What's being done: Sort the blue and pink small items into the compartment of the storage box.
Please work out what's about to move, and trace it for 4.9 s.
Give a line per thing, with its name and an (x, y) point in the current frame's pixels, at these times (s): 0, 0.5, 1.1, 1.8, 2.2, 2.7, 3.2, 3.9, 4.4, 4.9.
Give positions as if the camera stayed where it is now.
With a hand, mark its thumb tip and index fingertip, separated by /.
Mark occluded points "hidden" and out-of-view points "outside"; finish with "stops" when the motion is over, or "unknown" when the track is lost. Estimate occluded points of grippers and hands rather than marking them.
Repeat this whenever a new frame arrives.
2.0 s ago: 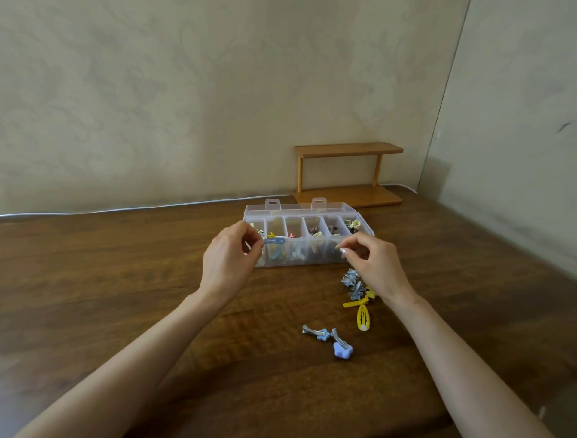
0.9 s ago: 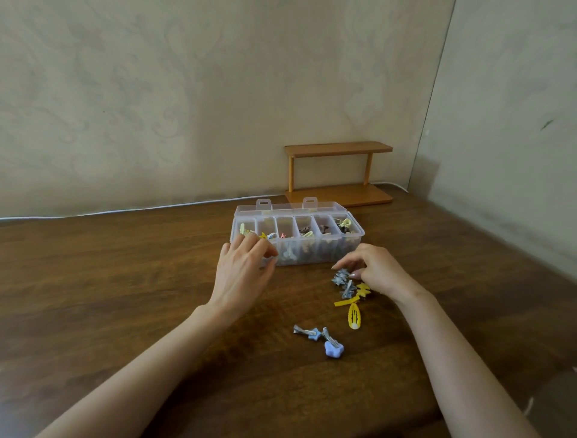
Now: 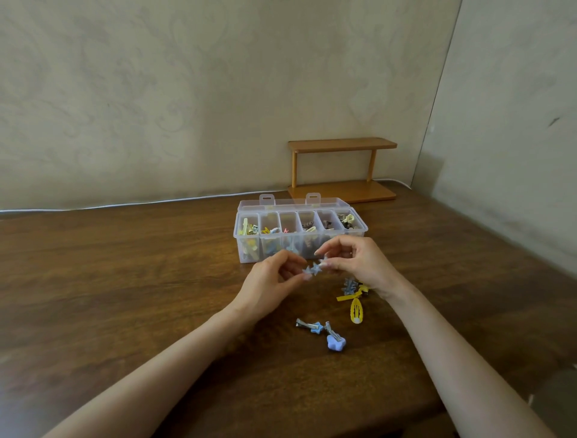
blue multi-star hair clip: (350, 286) (350, 286) (350, 286) (350, 286) (338, 283) (335, 281) (291, 216) hidden hidden hidden
small blue single-star hair clip: (311, 326) (311, 326) (311, 326) (311, 326) (311, 326) (311, 326) (309, 315) (288, 267) (290, 232) (290, 228)
left hand: (309, 274)/(307, 262) (304, 272)/(302, 264) (277, 267)/(280, 262) (294, 277)/(298, 272) (305, 295)/(306, 289) (304, 325)/(305, 314) (303, 308)/(303, 300) (277, 261)/(278, 259) (275, 258)/(275, 253) (275, 262)/(277, 259)
right hand: (321, 266)/(317, 256) (309, 259)/(307, 253) (286, 211)/(286, 199) (357, 273)/(340, 273) (343, 283)/(339, 275) (340, 280)/(341, 277) (300, 211)/(298, 211) (290, 248)/(292, 246) (299, 235)/(302, 232) (306, 210)/(299, 205)

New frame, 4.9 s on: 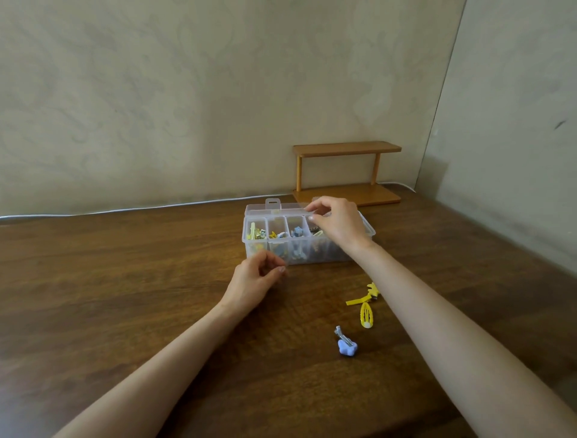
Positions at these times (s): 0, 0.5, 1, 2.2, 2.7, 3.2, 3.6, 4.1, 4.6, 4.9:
blue flower hair clip: (346, 344) (346, 344) (345, 339) (297, 224) hidden hidden hidden hidden hidden hidden
yellow bar hair clip: (357, 302) (357, 302) (357, 302) (357, 302) (357, 302) (361, 299) (345, 297) (301, 229) stops
yellow star hair clip: (373, 290) (373, 290) (373, 290) (373, 290) (373, 290) (373, 290) (373, 290) (356, 288) (352, 282) (356, 281)
left hand: (283, 266)/(285, 263) (326, 305)/(331, 297) (338, 333)/(343, 327) (298, 210)/(292, 220) (312, 225)/(310, 223) (358, 302)/(352, 289) (339, 293)/(334, 285) (292, 219)/(291, 220) (293, 212)/(297, 206) (290, 215)/(295, 208)
right hand: (313, 214)/(306, 209) (340, 252)/(332, 249) (343, 262)/(336, 261) (344, 264)/(336, 261) (361, 260)/(354, 255) (366, 266)/(358, 264) (352, 274)/(350, 266) (343, 293)/(337, 273) (344, 284)/(337, 269) (351, 276)/(343, 264)

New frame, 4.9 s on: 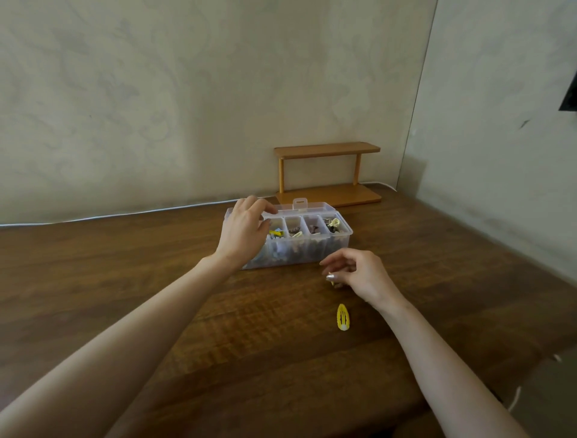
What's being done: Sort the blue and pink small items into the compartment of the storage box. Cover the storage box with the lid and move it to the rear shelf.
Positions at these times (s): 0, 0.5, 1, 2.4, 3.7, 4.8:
yellow star hair clip: (334, 281) (324, 277) (323, 278) (275, 233) (275, 233) hidden
yellow teardrop snap hair clip: (343, 317) (343, 317) (329, 315) (274, 282) hidden hidden
left hand: (269, 217)/(274, 210) (313, 286)/(316, 278) (333, 321)/(339, 305) (277, 277)/(280, 267) (233, 210)/(217, 202) (226, 211)/(240, 210)
right hand: (330, 276)/(322, 264) (330, 282)/(323, 265) (328, 280)/(319, 267) (325, 228)/(314, 218) (345, 221)/(347, 206) (341, 203)/(331, 207)

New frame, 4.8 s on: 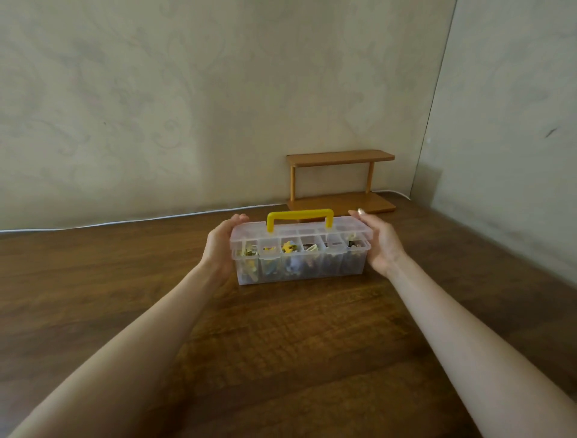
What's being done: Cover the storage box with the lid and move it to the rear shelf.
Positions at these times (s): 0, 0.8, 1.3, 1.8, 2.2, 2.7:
clear plastic storage box with yellow handle: (301, 250) (303, 252) (303, 252) (302, 252) (310, 243) (345, 199)
left hand: (239, 220)/(252, 220) (255, 231)/(245, 222) (264, 245)/(258, 230) (274, 261)/(255, 228) (280, 253)/(255, 237) (323, 203)/(303, 199)
right hand: (356, 213)/(346, 217) (354, 222)/(346, 219) (338, 243)/(341, 228) (337, 248)/(344, 232) (343, 243)/(362, 229) (370, 198)/(384, 189)

